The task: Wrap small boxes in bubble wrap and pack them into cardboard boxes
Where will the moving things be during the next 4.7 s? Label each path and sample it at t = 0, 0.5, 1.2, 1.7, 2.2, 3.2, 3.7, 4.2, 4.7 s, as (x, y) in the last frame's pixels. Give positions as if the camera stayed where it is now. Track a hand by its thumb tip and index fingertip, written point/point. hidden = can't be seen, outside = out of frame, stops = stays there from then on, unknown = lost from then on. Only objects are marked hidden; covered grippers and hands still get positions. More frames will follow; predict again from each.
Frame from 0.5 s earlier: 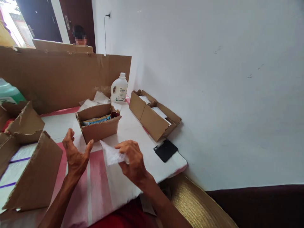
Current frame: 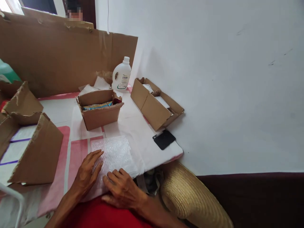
left hand: (100, 161)/(103, 152) (109, 170)/(104, 150) (95, 195)/(98, 183) (94, 172)/(94, 173) (94, 157)/(93, 155) (98, 170)/(107, 161) (111, 178)/(113, 176) (99, 180)/(108, 175) (106, 168)/(104, 166)
right hand: (99, 199)/(103, 179) (104, 165)/(106, 146) (136, 175)/(127, 164) (132, 162)/(130, 160) (129, 151)/(129, 153) (115, 167)/(118, 152) (115, 172)/(112, 171) (125, 177)/(120, 174) (124, 170)/(123, 171)

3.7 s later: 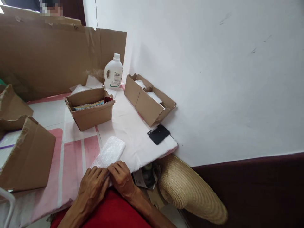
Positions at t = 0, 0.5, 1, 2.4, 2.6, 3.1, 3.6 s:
small bubble wrap sheet: (109, 154) (109, 160) (108, 157) (110, 151) (110, 150) (109, 101) (87, 107)
left hand: (105, 177)/(108, 175) (94, 180)/(102, 174) (100, 168)/(99, 166) (109, 161)/(111, 148) (106, 158)/(111, 147) (87, 125)/(79, 109) (80, 119)/(83, 113)
right hand: (110, 171)/(107, 170) (120, 175)/(115, 172) (119, 168)/(118, 169) (114, 156)/(112, 145) (114, 157)/(111, 147) (118, 108)/(113, 102) (94, 109)/(94, 107)

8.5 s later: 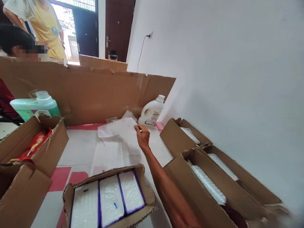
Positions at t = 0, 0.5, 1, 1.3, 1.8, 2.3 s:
cardboard box of white and purple packs: (108, 199) (115, 197) (121, 194) stops
large bubble wrap sheet: (120, 131) (204, 132) hidden outside outside outside
right hand: (133, 127)/(131, 129) (260, 140)/(245, 155) unknown

